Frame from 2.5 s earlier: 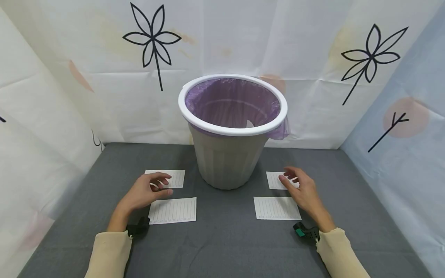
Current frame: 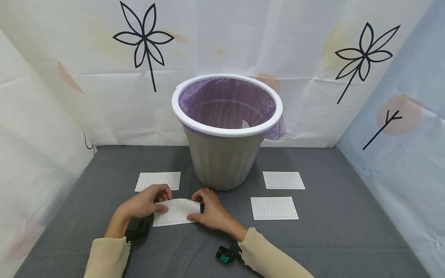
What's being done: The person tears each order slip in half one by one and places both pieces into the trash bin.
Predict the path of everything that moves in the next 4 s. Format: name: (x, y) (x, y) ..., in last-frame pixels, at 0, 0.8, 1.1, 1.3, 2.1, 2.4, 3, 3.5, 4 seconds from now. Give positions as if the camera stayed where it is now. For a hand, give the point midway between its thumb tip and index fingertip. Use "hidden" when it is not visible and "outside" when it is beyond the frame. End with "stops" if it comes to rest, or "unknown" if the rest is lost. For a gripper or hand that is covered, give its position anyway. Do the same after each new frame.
white lined order slip: (177, 212) (186, 194) (202, 189) (214, 186) (229, 185) (228, 187) stops
left hand: (168, 206) (176, 187) (189, 184) (202, 181) (223, 176) stops
right hand: (188, 210) (199, 191) (217, 186) (228, 182) (236, 178) (231, 176) (231, 175) (228, 175) (227, 176)

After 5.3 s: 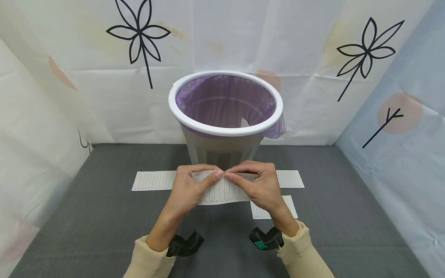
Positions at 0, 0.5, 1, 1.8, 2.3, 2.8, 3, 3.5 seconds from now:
white lined order slip: (223, 189) (222, 189) (219, 185) (210, 182) (199, 178) (184, 171) (172, 157) (160, 96)
torn half of order slip: hidden hidden hidden hidden (245, 182) (257, 174) (269, 163) (296, 106)
left hand: (223, 174) (221, 173) (218, 170) (211, 166) (203, 161) (187, 151) (173, 135) (165, 67)
right hand: (225, 176) (226, 176) (228, 175) (234, 172) (241, 170) (256, 160) (267, 147) (294, 78)

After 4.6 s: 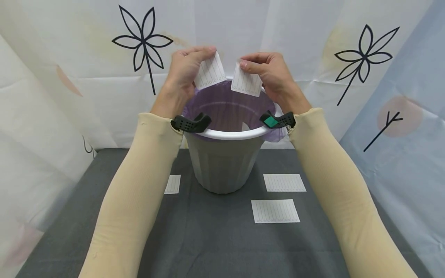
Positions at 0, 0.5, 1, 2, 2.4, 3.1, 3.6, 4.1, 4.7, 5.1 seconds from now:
white lined order slip: (210, 71) (212, 80) hidden hidden hidden hidden hidden hidden hidden hidden
left hand: (216, 48) (223, 58) (225, 60) (196, 109) (185, 149) (194, 171) (230, 186) (252, 201) (255, 206) (255, 208)
right hand: (238, 63) (235, 67) (240, 64) (271, 119) (274, 160) (271, 182) (278, 182) (282, 193) (283, 208) (280, 212)

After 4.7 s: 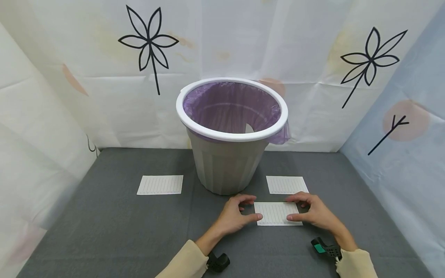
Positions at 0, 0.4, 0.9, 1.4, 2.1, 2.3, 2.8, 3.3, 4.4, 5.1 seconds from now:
white lined order slip: (277, 214) (277, 213) (272, 217) (273, 222) (261, 206) (257, 200) (244, 188) (235, 188) (231, 190) (232, 191)
left hand: (258, 207) (258, 210) (256, 214) (256, 218) (254, 202) (248, 195) (233, 183) (227, 182) stops
right hand: (287, 211) (284, 214) (278, 217) (277, 216) (271, 204) (266, 199) (252, 183) (242, 181) (235, 184) (233, 183)

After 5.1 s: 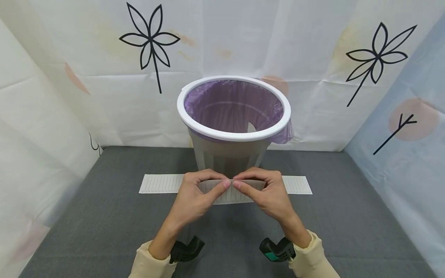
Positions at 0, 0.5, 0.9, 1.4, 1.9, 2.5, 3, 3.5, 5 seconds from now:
white lined order slip: (232, 192) (231, 193) (230, 195) (230, 195) (229, 198) (228, 194) (220, 191) (217, 190) (210, 189)
left hand: (230, 185) (230, 184) (229, 184) (229, 185) (229, 183) (225, 180) (221, 177) (219, 176) (216, 174)
right hand: (234, 183) (233, 184) (233, 184) (231, 186) (231, 185) (234, 183) (236, 182) (237, 181) (252, 173)

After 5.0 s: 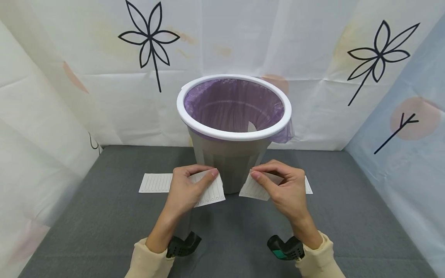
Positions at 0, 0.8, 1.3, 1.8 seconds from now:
white lined order slip: (210, 189) (197, 175) (175, 119) (191, 76)
torn half of order slip: (257, 186) (282, 165) (301, 121) (299, 82)
left hand: (216, 174) (203, 156) (179, 92) (193, 45)
right hand: (252, 173) (281, 149) (301, 98) (297, 53)

